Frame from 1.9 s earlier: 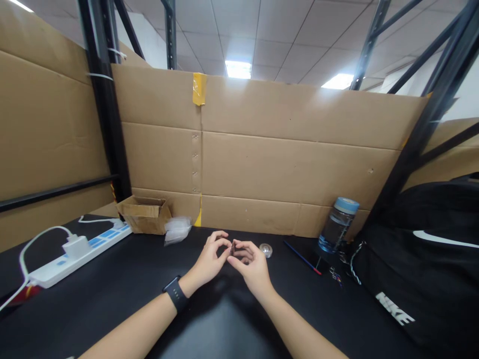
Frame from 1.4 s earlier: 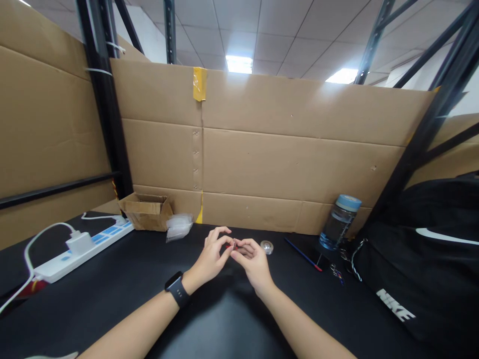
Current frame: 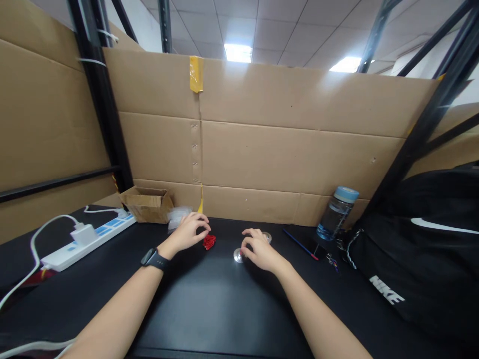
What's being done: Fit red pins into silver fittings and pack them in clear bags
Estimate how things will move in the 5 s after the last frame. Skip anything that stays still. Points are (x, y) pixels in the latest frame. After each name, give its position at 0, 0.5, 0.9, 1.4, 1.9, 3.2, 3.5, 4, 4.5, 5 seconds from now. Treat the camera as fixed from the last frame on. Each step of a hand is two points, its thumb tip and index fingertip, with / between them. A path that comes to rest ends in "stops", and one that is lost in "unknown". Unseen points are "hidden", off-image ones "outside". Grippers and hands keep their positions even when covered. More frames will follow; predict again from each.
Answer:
silver disc fitting: (267, 236) (264, 237) (264, 237) (264, 237) (263, 232) (248, 236) (237, 238) (233, 236) stops
red pin: hidden hidden hidden hidden (215, 230) (223, 235) (230, 235) stops
left hand: (209, 230)/(210, 231) (212, 240)/(211, 240) (212, 239)/(211, 241) (212, 234)/(211, 236) (215, 229)/(214, 231) (224, 236)/(226, 234) (230, 234)/(231, 236) stops
right hand: (243, 247)/(244, 252) (265, 242)/(261, 235) (265, 241)/(262, 225) (267, 240)/(260, 229) (266, 236)/(260, 229) (247, 247)/(244, 230) (238, 247)/(239, 230) (234, 246)/(238, 228) (232, 246)/(237, 233) (235, 240)/(235, 238)

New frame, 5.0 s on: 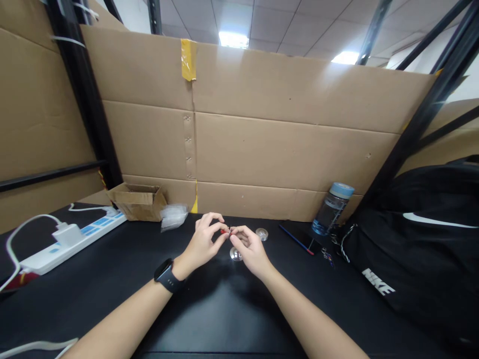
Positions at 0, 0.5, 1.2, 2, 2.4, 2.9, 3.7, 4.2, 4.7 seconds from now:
silver disc fitting: (231, 233) (230, 235) (229, 250) (228, 268) stops
small clear bag: hidden hidden hidden hidden hidden hidden (218, 225) (225, 229) (238, 227)
red pin: (225, 231) (227, 237) (228, 248) (230, 264) stops
left hand: (226, 232)/(228, 233) (224, 230)/(230, 228) (229, 252)/(228, 248) (230, 268)/(230, 265) (180, 226)/(180, 219) (165, 215)/(165, 215) (211, 223)/(211, 214) (218, 230)/(218, 220) (211, 230)/(218, 222)
right hand: (232, 237)/(232, 236) (234, 238)/(232, 240) (232, 244)/(230, 245) (252, 238)/(249, 234) (251, 239)/(248, 236) (250, 240)/(247, 237) (239, 247)/(226, 227) (242, 243)/(231, 235) (247, 241)/(238, 232)

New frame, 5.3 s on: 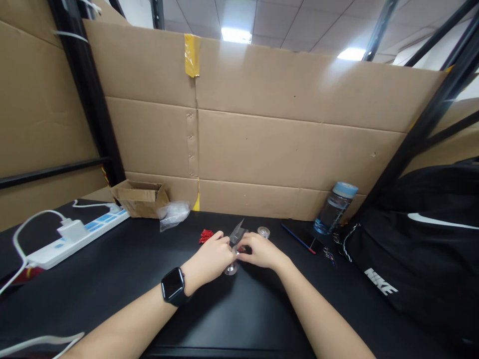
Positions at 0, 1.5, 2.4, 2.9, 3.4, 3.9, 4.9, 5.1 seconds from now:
silver disc fitting: hidden (238, 236) (245, 229) (258, 223) (255, 234) (253, 242) hidden hidden
silver disc fitting: (231, 268) (236, 238) hidden hidden hidden hidden hidden hidden
left hand: (231, 258)/(230, 263) (227, 235)/(228, 237) (235, 241)/(235, 239) (239, 253)/(240, 245) (240, 257)/(246, 250) (242, 266)/(250, 257) (242, 268)/(250, 257) (243, 265)/(251, 253)
right hand: (240, 254)/(237, 251) (242, 234)/(241, 236) (246, 226)/(243, 219) (251, 226)/(252, 216) (253, 243)/(247, 231) (251, 255)/(247, 242) (244, 242)/(249, 228) (246, 243)/(248, 233)

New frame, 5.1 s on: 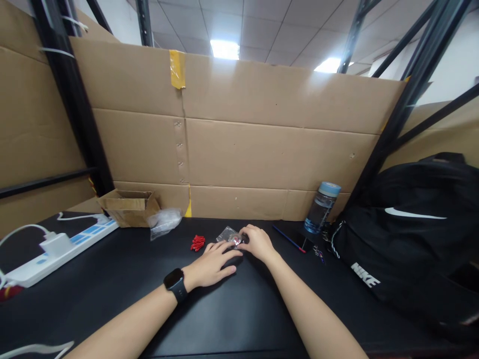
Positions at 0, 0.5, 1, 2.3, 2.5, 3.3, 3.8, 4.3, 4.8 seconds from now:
small clear bag: (229, 238) (232, 236) (232, 239) (231, 239) (230, 232) (233, 243) (232, 245) stops
left hand: (235, 268)/(243, 255) (233, 265)/(239, 254) (235, 274)/(240, 262) (223, 237)/(224, 237) (220, 234)/(222, 226) (223, 246)/(231, 244) (224, 248)/(228, 246) (224, 245)/(225, 233) (222, 245)/(224, 235)
right hand: (239, 246)/(240, 236) (238, 245)/(238, 239) (238, 239)/(237, 232) (239, 238)/(237, 239) (239, 235)/(239, 237) (243, 245)/(239, 239) (240, 250)/(234, 242) stops

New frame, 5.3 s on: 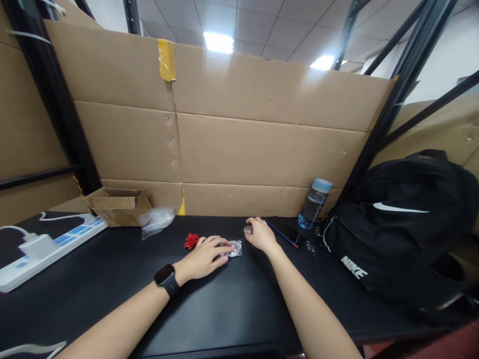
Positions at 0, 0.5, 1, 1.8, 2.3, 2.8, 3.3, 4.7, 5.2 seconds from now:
silver disc fitting: (248, 230) (248, 231) (249, 231) (248, 230) (248, 228) (246, 226) (232, 229) (220, 235) (222, 236)
small clear bag: hidden hidden (154, 220) (219, 219) stops
red pin: hidden hidden hidden hidden hidden hidden (200, 231) (219, 236) (220, 237)
left hand: (225, 258)/(236, 250) (171, 229)/(173, 219) (149, 222)/(149, 223) (193, 235)/(194, 233) (194, 238)/(195, 237) (197, 237)/(195, 239) (199, 231)/(199, 233) (217, 235)/(219, 236) (216, 234)/(218, 235)
right hand: (247, 235)/(246, 225) (249, 237)/(249, 225) (250, 237)/(249, 226) (247, 233)/(247, 225) (248, 232)/(247, 223) (245, 229)/(245, 221) (232, 235)/(232, 224) (216, 246)/(222, 229) (218, 241)/(219, 238)

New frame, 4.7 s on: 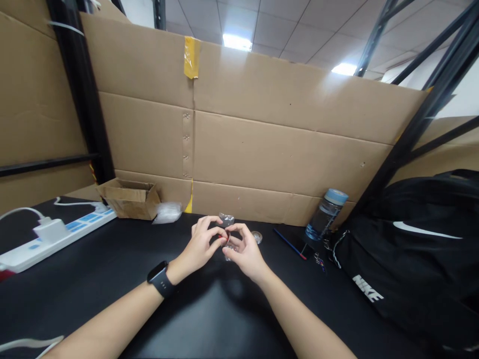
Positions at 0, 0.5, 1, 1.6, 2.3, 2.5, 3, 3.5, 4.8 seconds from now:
silver disc fitting: (228, 237) (228, 239) (226, 242) (223, 253) (212, 258) (213, 263) stops
silver disc fitting: (257, 237) (257, 237) (257, 237) (257, 237) (257, 237) (255, 236) (255, 235) (255, 234) (224, 232)
red pin: (225, 238) (225, 239) (224, 244) (223, 250) (215, 256) (213, 258) stops
red pin: hidden hidden hidden hidden hidden hidden hidden (196, 246) (220, 236)
left hand: (224, 237)/(226, 239) (223, 236)/(224, 237) (223, 237)/(226, 234) (223, 251)/(222, 252) (213, 252)/(211, 256) (213, 257)/(213, 260) (194, 246)/(195, 240) (193, 247)/(195, 245) (217, 235)/(221, 237)
right hand: (224, 249)/(231, 232) (225, 244)/(226, 240) (229, 245)/(226, 246) (228, 249)/(225, 249) (253, 239)/(249, 231) (256, 242)/(251, 234) (255, 240)/(253, 231) (256, 237)/(254, 228) (221, 248)/(226, 231)

